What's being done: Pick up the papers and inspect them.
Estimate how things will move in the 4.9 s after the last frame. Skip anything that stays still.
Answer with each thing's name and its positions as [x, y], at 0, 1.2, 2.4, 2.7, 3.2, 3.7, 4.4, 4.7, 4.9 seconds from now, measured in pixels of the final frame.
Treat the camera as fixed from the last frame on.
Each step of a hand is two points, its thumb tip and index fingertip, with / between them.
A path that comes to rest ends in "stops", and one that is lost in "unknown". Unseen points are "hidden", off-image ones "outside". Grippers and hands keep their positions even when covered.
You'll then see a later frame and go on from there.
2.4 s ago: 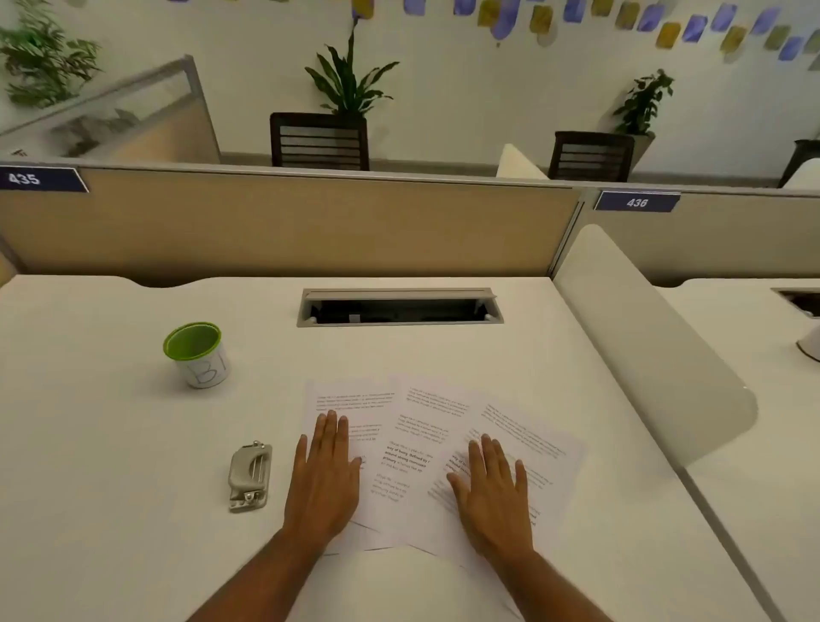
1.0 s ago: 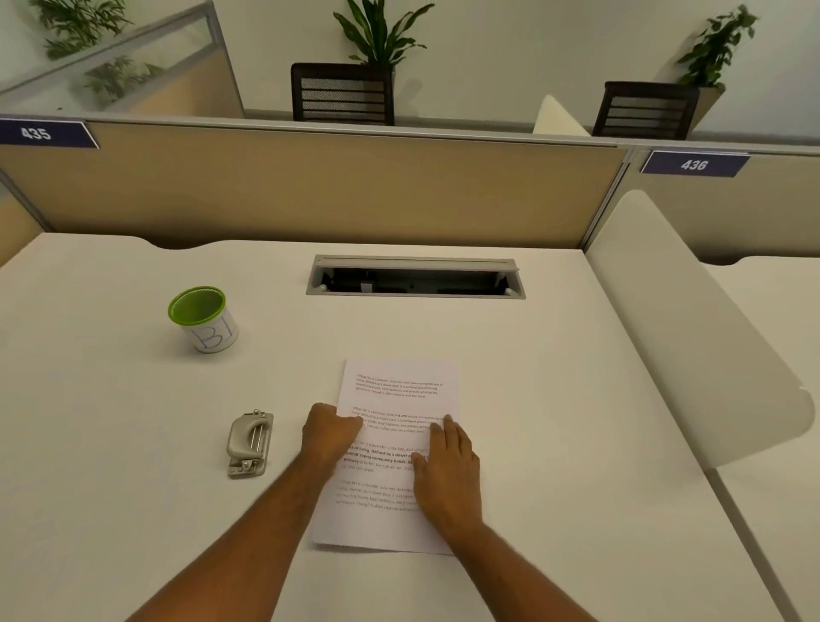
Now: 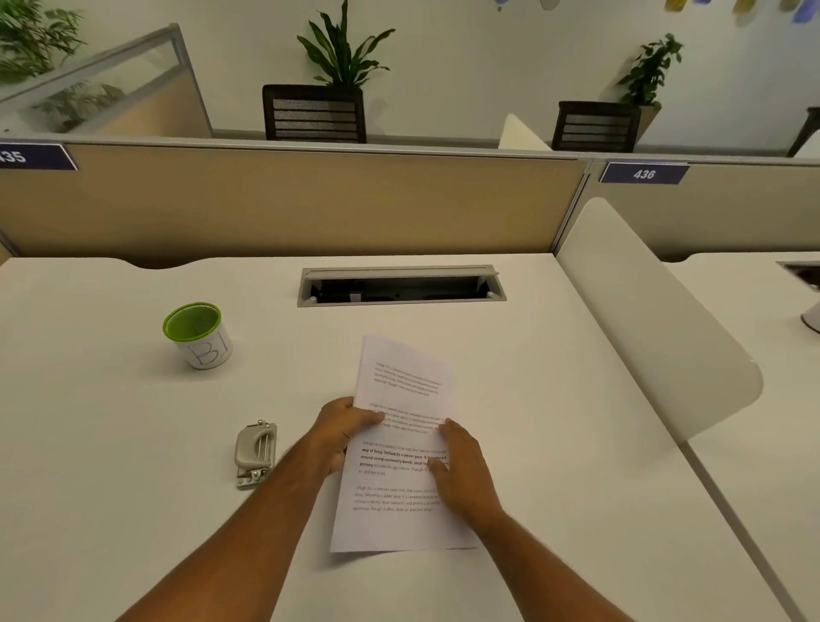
stack of printed white papers: [401, 449] [411, 430] [426, 438] [427, 444] [431, 443] [437, 441] [466, 368] [438, 407] [447, 399]
left hand: [384, 422]/[383, 411] [363, 437]/[367, 409] [341, 439]/[339, 415] [339, 448]/[339, 424] [344, 442]/[344, 418] [351, 440]/[357, 423] [362, 439]/[358, 415] [385, 433]/[381, 405] [386, 413]/[389, 394]
right hand: [433, 456]/[444, 421] [460, 444]/[457, 419] [519, 450]/[507, 437] [518, 466]/[508, 450] [519, 462]/[510, 445] [519, 467]/[514, 448] [495, 407]/[497, 380] [492, 413]/[477, 394] [501, 414]/[490, 393]

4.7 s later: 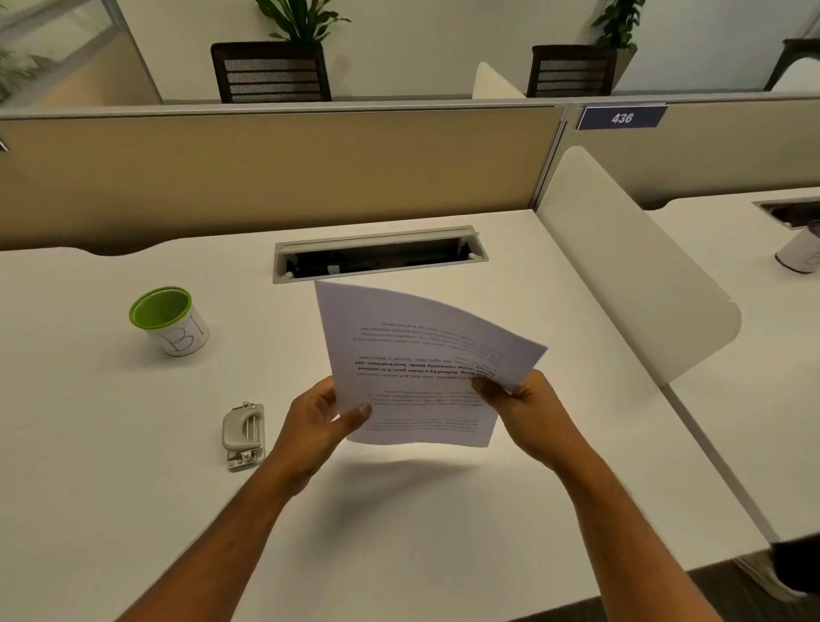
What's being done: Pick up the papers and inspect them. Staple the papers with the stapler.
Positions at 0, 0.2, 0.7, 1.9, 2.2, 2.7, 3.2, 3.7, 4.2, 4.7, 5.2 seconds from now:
stack of printed white papers: [423, 372] [431, 363] [432, 382] [429, 361] [430, 390] [427, 399] [426, 382] [407, 414] [426, 413] [405, 406] [389, 414]
silver hole punch (stapler): [243, 436] [243, 436] [243, 436] [243, 436] [243, 436] [243, 436] [243, 436] [243, 436] [245, 433] [269, 423] [300, 415]
left hand: [372, 402]/[366, 375] [371, 383]/[373, 363] [372, 400]/[377, 374] [334, 387]/[328, 364] [342, 389]/[340, 369] [343, 417]/[339, 397] [347, 411]/[346, 392] [368, 449]/[360, 430] [242, 431]/[230, 420] [259, 413]/[266, 422] [294, 409]/[296, 414]
right hand: [478, 373]/[461, 356] [487, 373]/[474, 353] [488, 389]/[471, 374] [530, 380]/[519, 366] [532, 389]/[516, 376] [521, 412]/[507, 398] [510, 429]/[510, 411] [430, 455]/[431, 433] [468, 457]/[463, 438] [464, 432]/[456, 410] [450, 424]/[439, 406]

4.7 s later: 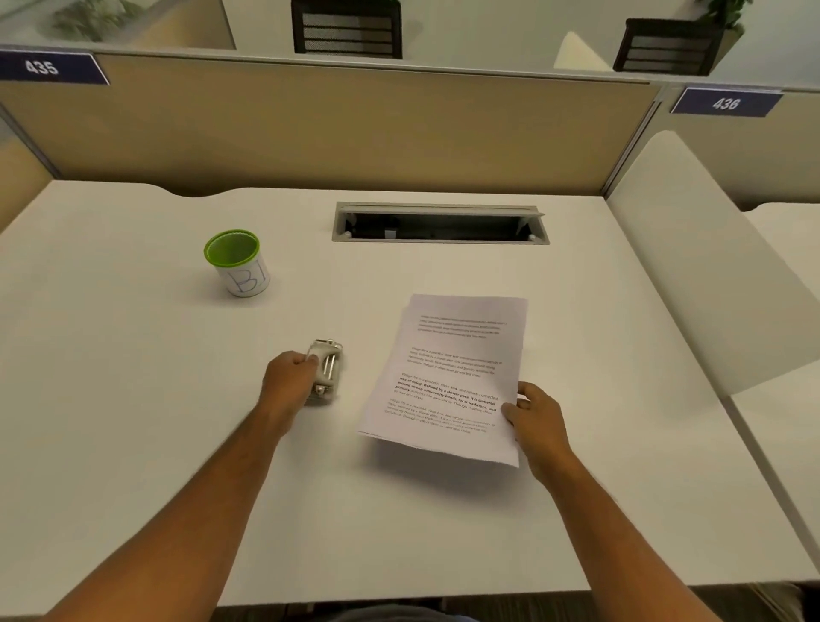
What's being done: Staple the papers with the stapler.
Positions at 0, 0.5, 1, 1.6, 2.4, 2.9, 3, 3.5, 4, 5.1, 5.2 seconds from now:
stack of printed white papers: [451, 375] [435, 380] [433, 390] [433, 404] [425, 397] [428, 393] [428, 394] [429, 392] [428, 392] [446, 386] [447, 383]
silver hole punch (stapler): [322, 369] [352, 367] [359, 370] [363, 375] [364, 377] [363, 377] [364, 378] [363, 379] [362, 379] [326, 374] [329, 377]
left hand: [313, 360]/[319, 368] [345, 360]/[347, 365] [351, 363]/[355, 368] [359, 363]/[360, 373] [362, 367]/[361, 377] [361, 369]/[362, 380] [360, 369]/[359, 375] [361, 373]/[358, 371] [358, 375]/[360, 369] [319, 365]/[326, 373] [315, 369]/[319, 382]
right hand: [507, 409]/[502, 386] [495, 398]/[487, 380] [487, 395]/[480, 380] [487, 403]/[486, 394] [482, 403]/[481, 389] [482, 401]/[480, 386] [481, 401]/[480, 386] [483, 400]/[482, 384] [482, 398]/[482, 383] [500, 393]/[498, 379] [501, 390]/[499, 376]

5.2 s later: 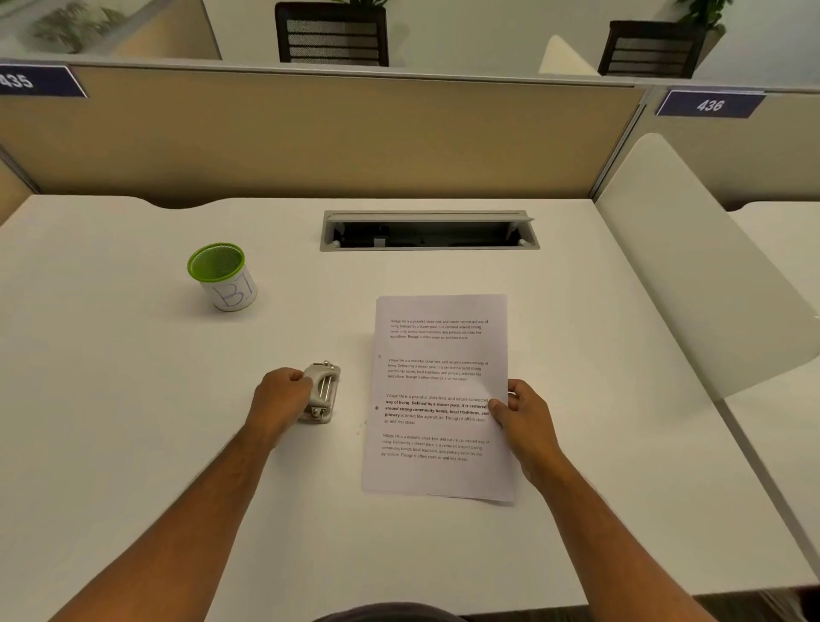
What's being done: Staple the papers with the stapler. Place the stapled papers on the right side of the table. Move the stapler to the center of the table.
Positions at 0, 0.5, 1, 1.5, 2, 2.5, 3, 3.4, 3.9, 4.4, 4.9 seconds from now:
stack of printed white papers: [439, 395] [450, 364] [484, 324] [519, 303] [523, 321] [522, 319] [520, 313] [526, 309] stops
left hand: [304, 385]/[309, 398] [385, 335]/[381, 320] [425, 313]/[439, 295] [469, 279]/[479, 272] [469, 293]/[475, 290] [465, 292]/[466, 288] [438, 304]/[446, 299] [367, 351]/[377, 345] [336, 432]/[346, 418] [333, 418]/[321, 376] [314, 419]/[303, 382]
right hand: [493, 401]/[491, 387] [509, 371]/[504, 361] [542, 339]/[539, 327] [575, 303]/[578, 291] [572, 311]/[570, 304] [571, 307]/[573, 307] [567, 314]/[571, 304] [493, 366]/[490, 356] [400, 443]/[397, 416] [367, 444]/[371, 413] [358, 454]/[361, 423]

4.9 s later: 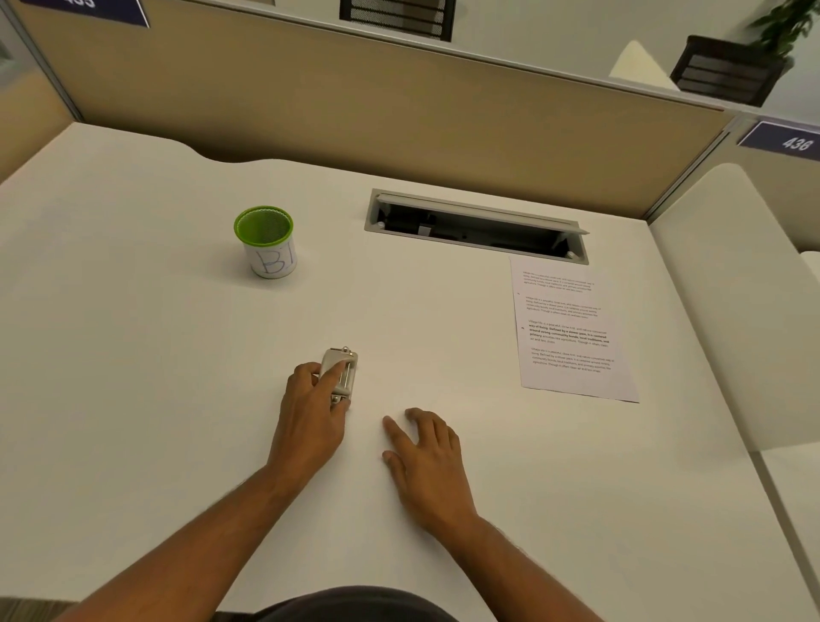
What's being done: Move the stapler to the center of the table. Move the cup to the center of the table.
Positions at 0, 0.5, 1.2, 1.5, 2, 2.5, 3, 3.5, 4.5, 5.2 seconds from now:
left hand: [344, 405]/[337, 365] [336, 414]/[339, 387] [340, 435]/[350, 416] [349, 436]/[358, 427] [384, 422]/[380, 422] [382, 420]/[377, 426] [345, 396]/[358, 398] [291, 301]/[299, 304] [257, 229]/[255, 226] [257, 233]/[253, 222]
right hand: [387, 449]/[391, 417] [395, 432]/[391, 429] [402, 430]/[393, 430] [410, 408]/[403, 413] [433, 402]/[426, 410] [433, 402]/[426, 407] [436, 395]/[430, 404] [405, 338]/[402, 347] [285, 223]/[282, 237] [268, 227]/[267, 220]

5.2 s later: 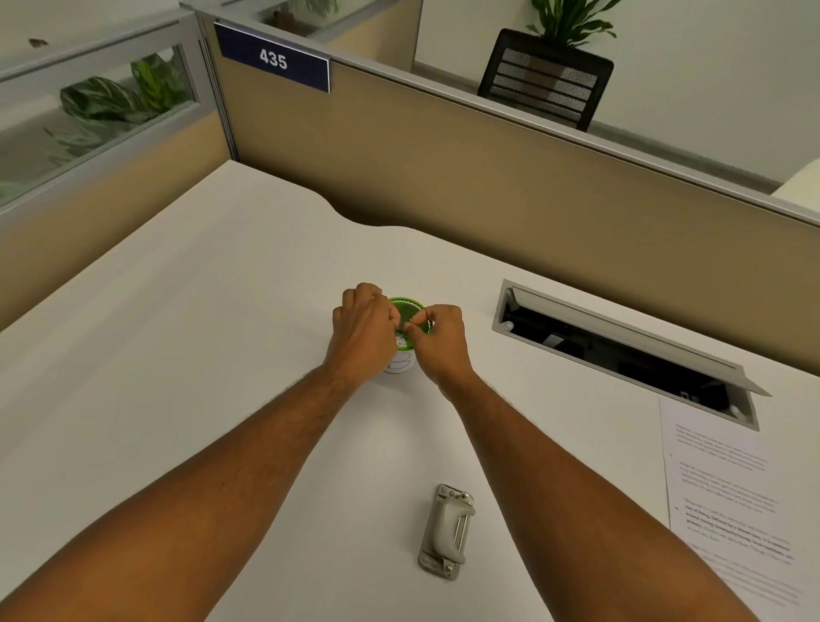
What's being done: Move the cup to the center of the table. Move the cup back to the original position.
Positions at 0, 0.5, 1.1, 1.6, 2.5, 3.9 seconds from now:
left hand: [391, 327]/[389, 314] [389, 329]/[392, 307] [414, 337]/[412, 326] [460, 414]/[470, 411] [526, 618]/[542, 604] [508, 621]/[533, 595]
right hand: [406, 324]/[412, 324] [412, 323]/[410, 320] [481, 374]/[485, 377] [625, 557]/[611, 538] outside outside/[608, 620]

